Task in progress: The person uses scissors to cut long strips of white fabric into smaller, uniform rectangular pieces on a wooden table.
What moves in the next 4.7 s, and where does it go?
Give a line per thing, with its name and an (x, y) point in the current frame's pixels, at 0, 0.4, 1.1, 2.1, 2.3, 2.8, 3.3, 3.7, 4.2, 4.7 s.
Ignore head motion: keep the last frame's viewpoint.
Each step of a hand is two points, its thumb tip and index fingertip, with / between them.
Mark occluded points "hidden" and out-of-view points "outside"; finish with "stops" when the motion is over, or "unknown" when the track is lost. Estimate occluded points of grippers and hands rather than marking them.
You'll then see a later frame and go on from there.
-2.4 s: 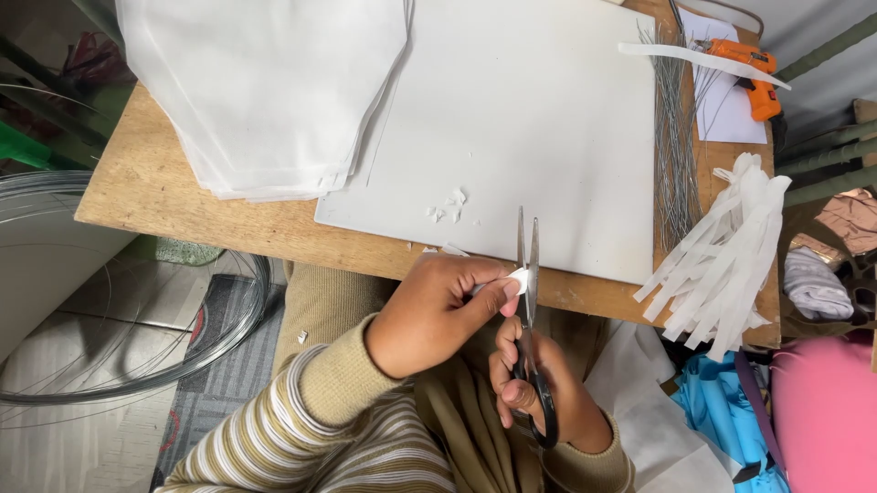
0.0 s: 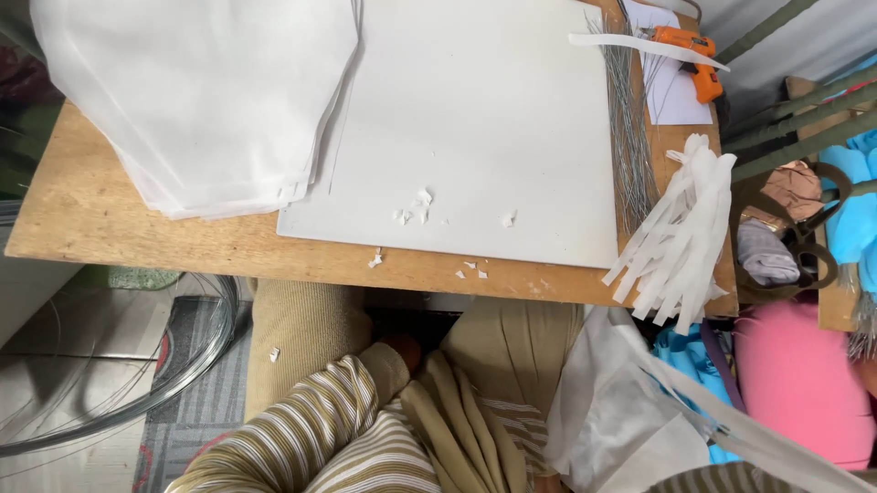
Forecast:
black-handled scissors: hidden hidden (771, 83) (756, 311) (762, 319) (762, 340) (758, 343) (757, 349) (762, 358) (766, 363)
long narrow white fabric strip: hidden (723, 279) (662, 185) stops
small white fabric scraps: (417, 208) (417, 208) (417, 208) (457, 226) (468, 231) (467, 230) (489, 271) (485, 272) (479, 273) (484, 268)
left hand: (417, 357)/(412, 363) (418, 357)/(410, 362) (458, 349)/(467, 351) (505, 259)/(502, 247) (457, 248)/(447, 231) (470, 340)/(439, 263) (499, 257)/(507, 214) (483, 309)/(488, 268) (465, 284)/(472, 241) (468, 254)/(489, 241)

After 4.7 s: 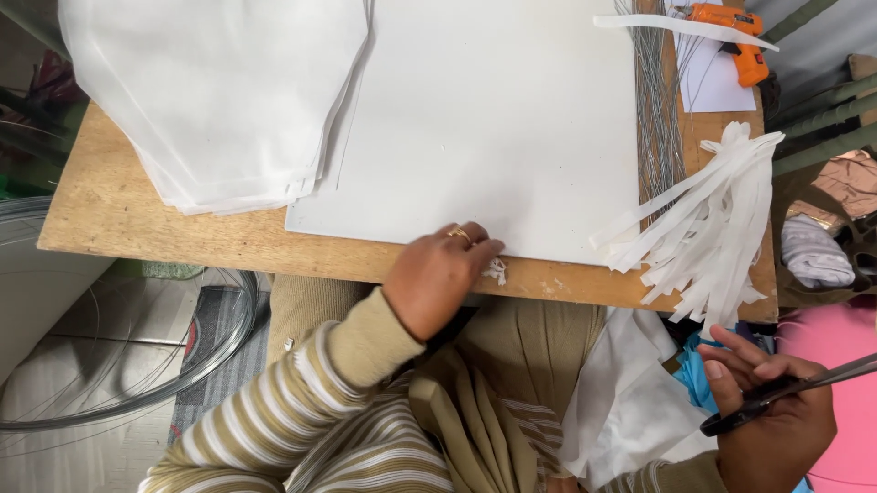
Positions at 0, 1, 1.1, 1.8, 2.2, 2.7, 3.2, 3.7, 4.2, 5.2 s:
black-handled scissors: (802, 385) (806, 383) (805, 382) (749, 371) (747, 370) (750, 372) (745, 373) (728, 370) (708, 366) (683, 377)
left hand: (477, 258)/(499, 244) (482, 283)/(495, 263) (480, 281)/(481, 272) (458, 310)/(459, 310) (484, 309)/(490, 279) (486, 293)/(471, 256) (463, 254)/(464, 259) (477, 258)/(484, 245) (458, 305)/(460, 299) (447, 338)/(440, 331)
right hand: (713, 359)/(762, 371) (712, 361)/(761, 371) (712, 361)/(759, 372) (674, 362)/(716, 370) (674, 364)/(716, 374) (677, 365)/(717, 375) (674, 366)/(714, 373) (660, 362)/(700, 369) (647, 359)/(688, 366) (653, 361)/(680, 373)

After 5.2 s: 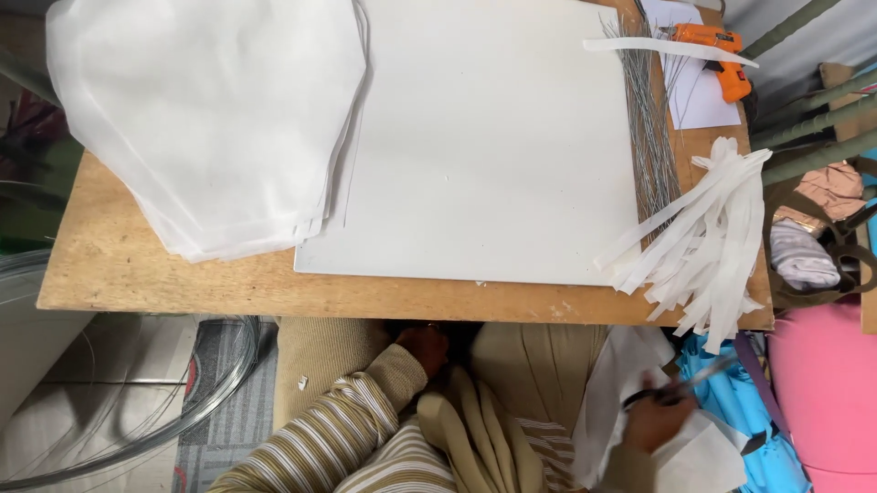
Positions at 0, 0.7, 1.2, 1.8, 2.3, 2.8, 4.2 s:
black-handled scissors: (678, 388) (735, 448) (671, 445) (619, 365) (653, 150) outside (527, 247)
long white fabric sheet: (637, 418) (659, 430) hidden outside (382, 462) (337, 216) (277, 188)
left hand: (445, 359)/(438, 353) (462, 384)/(462, 380) outside/(596, 454) (283, 449)/(289, 424) (100, 398)/(173, 351) (1, 255)/(21, 244) (83, 423)/(68, 371)
right hand: (649, 373)/(674, 384) (669, 419)/(683, 424) (573, 430)/(626, 425) (601, 389)/(594, 369) unknown

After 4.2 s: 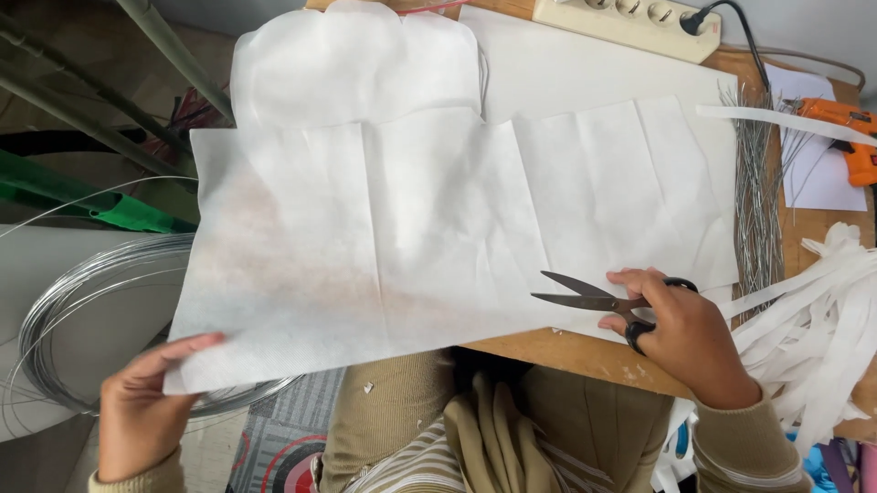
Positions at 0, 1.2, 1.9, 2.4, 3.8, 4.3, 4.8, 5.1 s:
black-handled scissors: (619, 304) (815, 200) (696, 134) (737, 124) (693, 417) (572, 478) (650, 488) outside
long white fabric sheet: (445, 240) (442, 222) (434, 218) (433, 236) (436, 220) (549, 209) (580, 252) (603, 283)
left hand: (216, 385)/(215, 341) (144, 265)/(146, 266) (185, 218)/(180, 245) (176, 250)/(170, 281) (235, 25)/(221, 1) unknown
right hand: (605, 323)/(614, 279) (745, 215)/(784, 212) (689, 178)/(712, 156) (714, 165)/(745, 148) (686, 442)/(694, 429) (532, 483)/(563, 487) unknown

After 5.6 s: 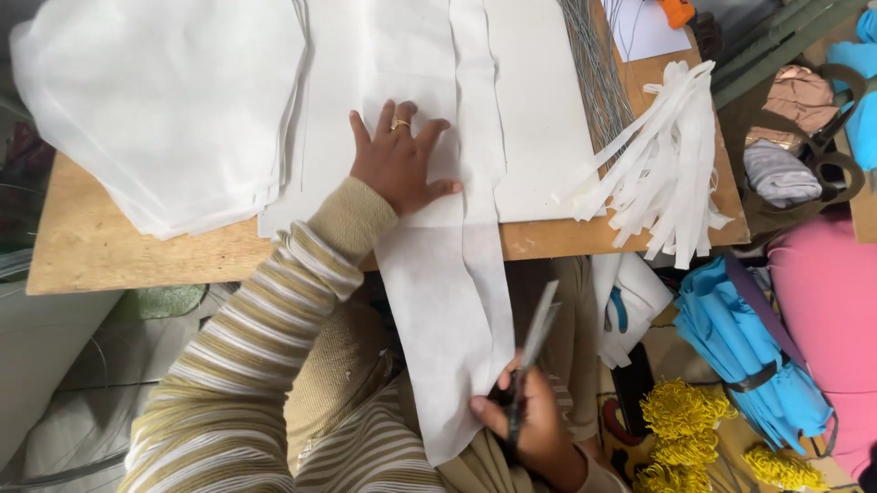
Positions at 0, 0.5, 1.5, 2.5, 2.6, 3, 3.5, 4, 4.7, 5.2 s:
black-handled scissors: (523, 370) (553, 323) (516, 343) (499, 318) (501, 314) (501, 312) (502, 310) (503, 313) (508, 312) (506, 303)
long white fabric sheet: (436, 212) (430, 162) (427, 176) stops
left hand: (465, 186)/(446, 125) (481, 238)/(470, 163) (459, 274)/(449, 273) (463, 273)/(452, 281) (463, 275)/(452, 283) (467, 276)/(455, 283) stops
right hand: (473, 401)/(505, 391) (538, 361)/(527, 348) (510, 368)/(498, 375) (490, 334)/(481, 343) (491, 328)/(482, 337) (484, 328)/(484, 333) (482, 324)/(487, 335) (486, 329)/(490, 338) (482, 327)/(490, 334) (488, 316)/(483, 325)

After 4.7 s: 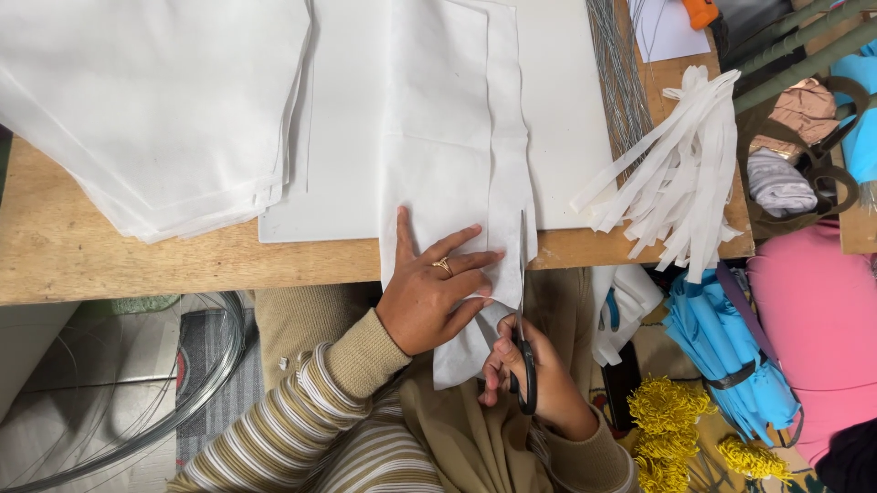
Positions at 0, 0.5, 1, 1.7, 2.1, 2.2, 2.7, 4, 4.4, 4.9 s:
black-handled scissors: (522, 323) (523, 316) (525, 307) (528, 301) (532, 294) (532, 291) (529, 288) (533, 265) (537, 256) (537, 244)
long white fabric sheet: (452, 182) (452, 183) (453, 181) (453, 179) (452, 176) (452, 173) (451, 171) (450, 163) stops
right hand: (496, 338)/(502, 344) (506, 330)/(497, 337) (504, 321)/(493, 319) (516, 314)/(490, 311) (516, 301)/(495, 312) (515, 299)/(494, 306) (508, 297)/(492, 300) (526, 270)/(503, 311) (528, 257)/(511, 299) (532, 242)/(531, 302)

